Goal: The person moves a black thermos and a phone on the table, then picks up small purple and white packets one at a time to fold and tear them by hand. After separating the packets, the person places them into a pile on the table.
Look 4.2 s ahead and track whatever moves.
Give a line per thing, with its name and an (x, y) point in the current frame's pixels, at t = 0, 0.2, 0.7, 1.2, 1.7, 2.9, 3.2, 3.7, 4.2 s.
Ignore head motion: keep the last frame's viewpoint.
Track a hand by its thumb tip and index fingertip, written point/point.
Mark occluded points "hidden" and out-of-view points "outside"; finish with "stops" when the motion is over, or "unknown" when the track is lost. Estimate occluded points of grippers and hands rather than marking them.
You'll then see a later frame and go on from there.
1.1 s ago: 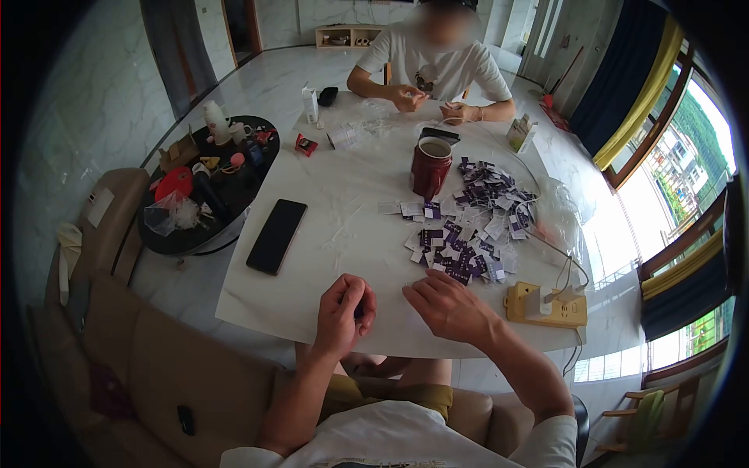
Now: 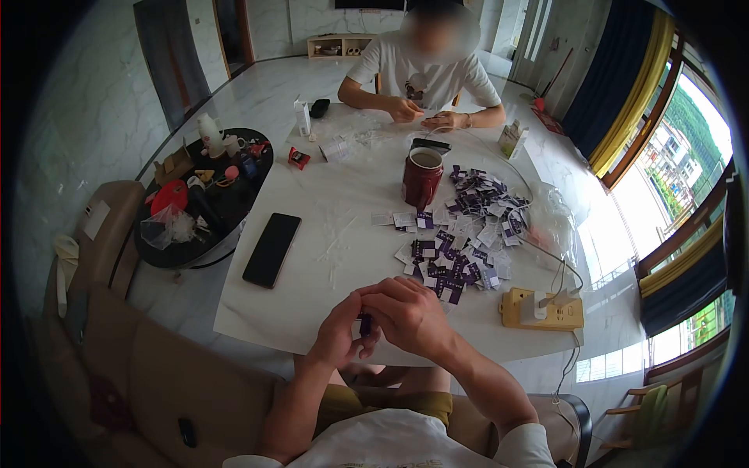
stack of purple and white packets: (365, 325) (355, 321) (349, 318) (346, 322) (303, 332) (347, 326) (349, 329) (369, 338) (356, 331)
purple and white packet: hidden hidden (294, 268) (278, 257) (281, 254) hidden hidden hidden hidden
left hand: (347, 288)/(382, 293) (345, 286)/(368, 295) (339, 285)/(364, 296) (340, 287)/(353, 313) (293, 306)/(304, 315) (344, 296)/(352, 315) (346, 297)/(355, 315) (368, 305)/(387, 305) (343, 294)/(366, 298)
right hand: (375, 304)/(369, 298) (409, 274)/(407, 269) (391, 283)/(389, 276) (345, 241)/(344, 235) (297, 265)/(299, 258) (455, 301)/(462, 274) (454, 297)/(461, 283) (382, 329)/(378, 319) (445, 311)/(450, 299)

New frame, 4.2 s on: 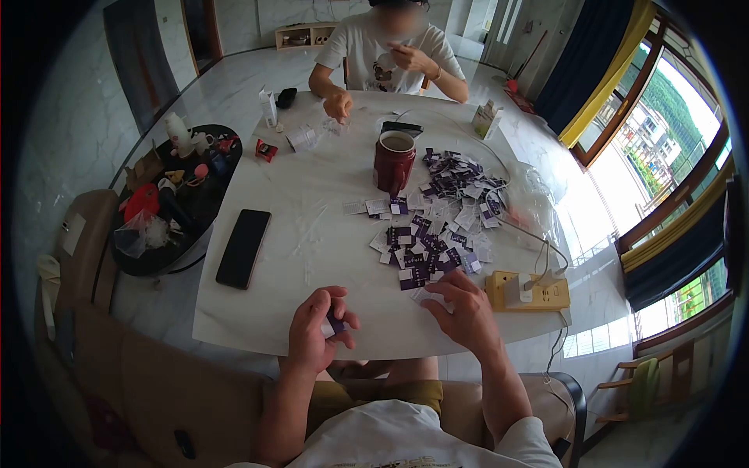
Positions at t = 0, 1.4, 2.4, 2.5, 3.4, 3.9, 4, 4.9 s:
stack of purple and white packets: (335, 328) (351, 327) (346, 329) (345, 329) (329, 334) (328, 334) (324, 330) (323, 322)
purple and white packet: (423, 295) (356, 306) hidden hidden hidden hidden hidden hidden
purple and white packet: (378, 208) (378, 208) (378, 208) (378, 208) (378, 208) (378, 208) (378, 208) (350, 224)
left hand: (318, 291)/(342, 292) (338, 295)/(368, 310) (368, 323)/(379, 301) (349, 307)/(369, 298) (337, 304)/(363, 319) (334, 313)/(360, 315) (326, 304)/(345, 315) (324, 292)/(338, 302)
right hand: (426, 300)/(430, 287) (368, 305)/(353, 287) (383, 321)/(374, 314) (401, 276)/(401, 268) (326, 284)/(323, 283) (305, 233)/(304, 225) (309, 238)/(299, 231) (364, 221)/(360, 213)

